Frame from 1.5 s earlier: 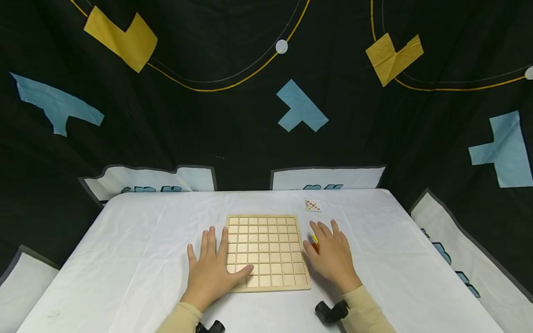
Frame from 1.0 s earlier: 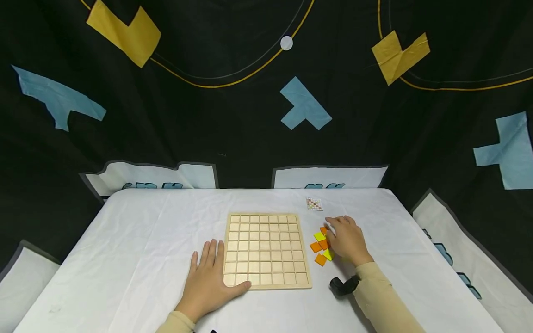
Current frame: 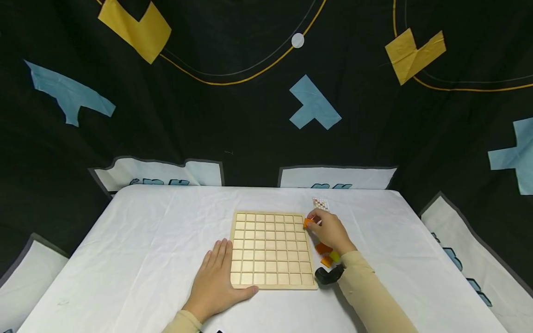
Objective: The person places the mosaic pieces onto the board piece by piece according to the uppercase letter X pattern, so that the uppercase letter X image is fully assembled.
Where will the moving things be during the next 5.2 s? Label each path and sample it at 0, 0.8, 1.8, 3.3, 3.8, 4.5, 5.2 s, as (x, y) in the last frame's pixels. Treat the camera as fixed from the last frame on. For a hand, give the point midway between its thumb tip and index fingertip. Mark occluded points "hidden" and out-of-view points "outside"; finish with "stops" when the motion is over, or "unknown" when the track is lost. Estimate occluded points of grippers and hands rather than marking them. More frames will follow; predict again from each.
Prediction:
orange square tile: (307, 222) (252, 223) stops
orange square tile: (321, 248) (321, 248) (321, 248) (308, 239) (268, 234) (259, 234) (260, 234)
right hand: (300, 221) (245, 222) (260, 228) (301, 237) (261, 232) (253, 234) (302, 239)

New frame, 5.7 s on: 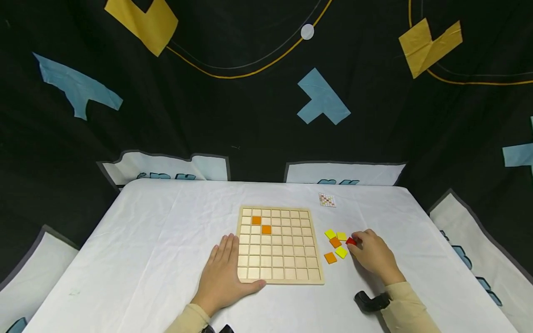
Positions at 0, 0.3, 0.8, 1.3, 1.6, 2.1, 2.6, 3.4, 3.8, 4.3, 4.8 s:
red square tile: (351, 241) (353, 237) (303, 231) (278, 237) stops
orange square tile: (331, 258) (331, 258) (331, 258) (331, 258) (331, 258) (331, 258) (331, 258) (320, 244) (294, 247) (287, 249) (289, 250)
right hand: (342, 243) (343, 239) (294, 232) (269, 237) (269, 238) (284, 242) (321, 254) (312, 245) (286, 247) (283, 250) (307, 243)

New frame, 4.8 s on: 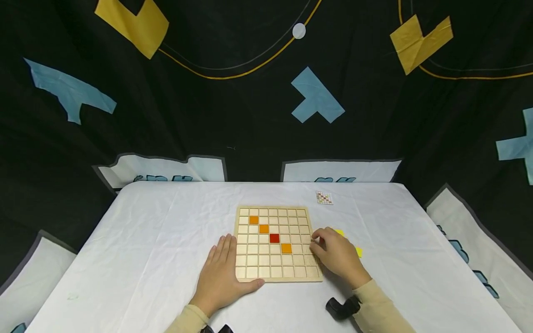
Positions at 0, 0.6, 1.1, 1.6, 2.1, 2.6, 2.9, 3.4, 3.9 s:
orange square tile: (332, 240) (331, 240) (316, 243) (299, 256) stops
yellow square tile: (327, 231) (327, 231) (327, 231) (327, 231) (327, 231) (327, 232) (327, 232) (322, 228) (298, 219)
right hand: (304, 241) (326, 242) (310, 243) (295, 255) (294, 260) (308, 241) (320, 232) (315, 228) (291, 218)

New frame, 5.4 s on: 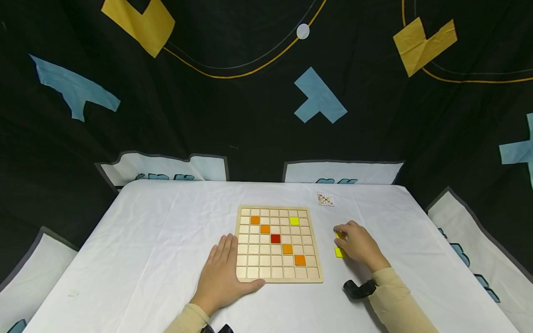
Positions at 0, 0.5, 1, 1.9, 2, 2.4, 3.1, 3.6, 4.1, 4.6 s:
yellow square tile: (338, 235) (342, 235) (329, 227) (286, 228) stops
yellow square tile: (338, 253) (338, 253) (338, 253) (338, 253) (338, 253) (338, 253) (339, 251) (340, 250) (339, 250) (310, 239)
right hand: (327, 234) (334, 235) (322, 227) (277, 226) (277, 226) (276, 227) (295, 237) (325, 250) (329, 252) (300, 239)

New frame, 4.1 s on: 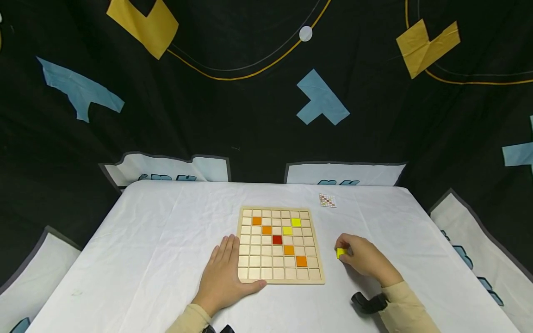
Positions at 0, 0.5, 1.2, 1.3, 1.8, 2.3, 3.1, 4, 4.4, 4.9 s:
yellow square tile: (341, 252) (312, 240) (268, 247) (267, 248) (267, 250) (267, 250) (267, 250) hidden hidden hidden
yellow square tile: (360, 255) (360, 255) (360, 255) (360, 255) (360, 255) (360, 255) (341, 249) (257, 259) stops
right hand: (331, 253) (302, 240) (258, 246) (257, 247) (264, 255) (310, 249) (334, 250) (249, 258) stops

